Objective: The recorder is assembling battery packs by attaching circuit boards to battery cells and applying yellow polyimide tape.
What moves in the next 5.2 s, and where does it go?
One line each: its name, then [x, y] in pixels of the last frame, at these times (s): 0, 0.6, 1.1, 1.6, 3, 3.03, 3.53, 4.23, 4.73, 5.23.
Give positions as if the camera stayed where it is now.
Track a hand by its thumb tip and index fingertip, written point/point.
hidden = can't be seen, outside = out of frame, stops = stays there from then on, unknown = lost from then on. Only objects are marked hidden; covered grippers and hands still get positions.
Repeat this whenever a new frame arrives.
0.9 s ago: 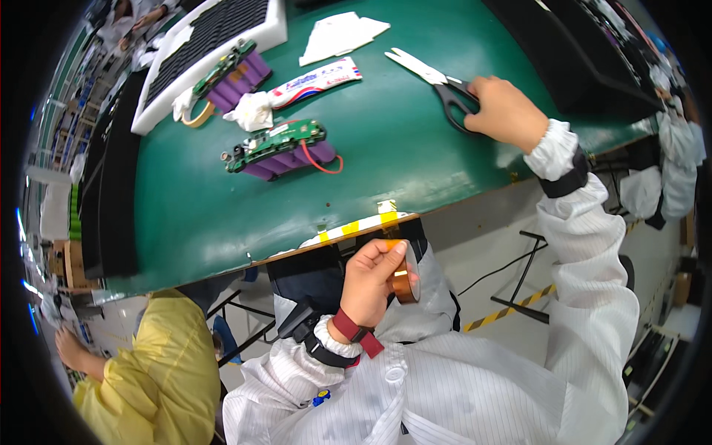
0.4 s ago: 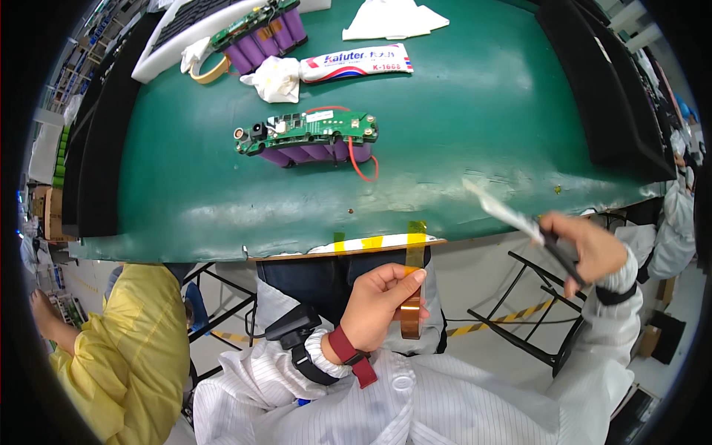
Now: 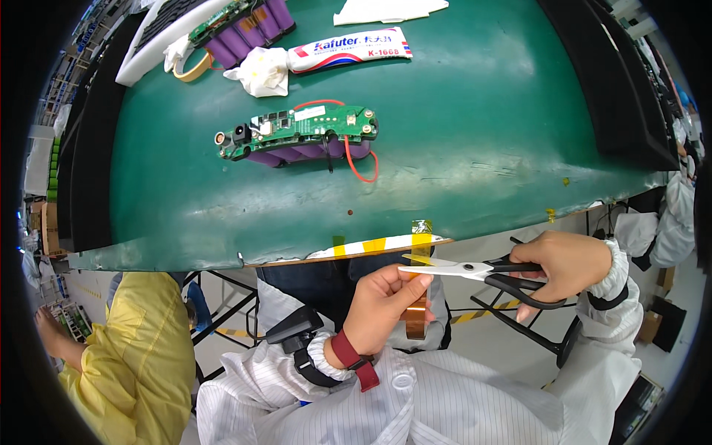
black-handled scissors: [481, 271] [476, 271] [476, 268] [491, 305] [517, 112] stops
amber polyimide tape roll: [416, 316] [415, 318] [414, 318] [415, 337] [466, 269] [466, 267] [472, 280] hidden hidden hidden
purple battery pack with circuit board and red wire: [298, 136] [298, 136] [298, 136] [298, 136] [298, 136] [298, 136] [298, 136] [267, 155] [234, 156] [279, 207]
left hand: [424, 278]/[429, 275] [425, 280]/[431, 276] [426, 279]/[429, 278] [439, 316]/[441, 314] [475, 271]/[465, 240] [475, 270]/[465, 238] [316, 229]/[346, 152] [264, 171]/[244, 133] [254, 165]/[234, 136] [272, 226]/[235, 160]
right hand: [516, 324]/[528, 277] [512, 323]/[524, 275] [511, 309]/[534, 280] [535, 335]/[534, 283] [468, 225]/[478, 204] [469, 220]/[479, 198] [383, 191]/[395, 132] [285, 219]/[287, 193] [239, 156]/[238, 143] [310, 225]/[311, 220]

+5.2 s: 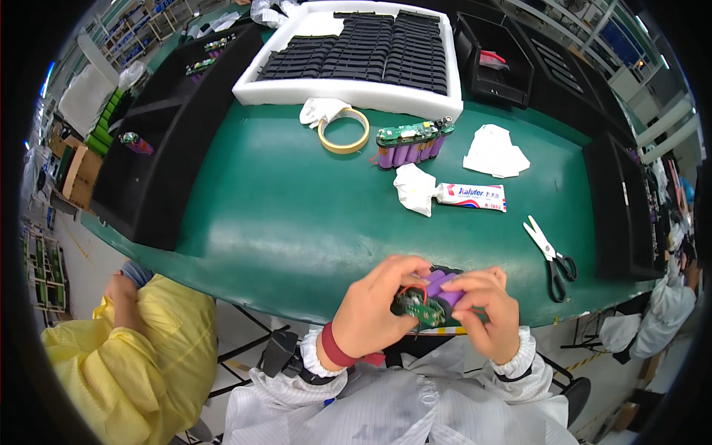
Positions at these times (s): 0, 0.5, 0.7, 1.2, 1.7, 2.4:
purple battery pack with circuit board and red wire: [431, 298] [433, 296] [435, 294] [438, 290] stops
left hand: [420, 308]/[424, 266] [415, 313]/[419, 291] [417, 307]/[420, 288] [426, 306]/[414, 285] [427, 307]/[415, 291] [426, 300]/[428, 275]
right hand: [450, 313]/[458, 311] [462, 316]/[470, 315] [446, 327]/[458, 318] [435, 333]/[451, 324] [445, 327]/[462, 320] [449, 317]/[466, 305]

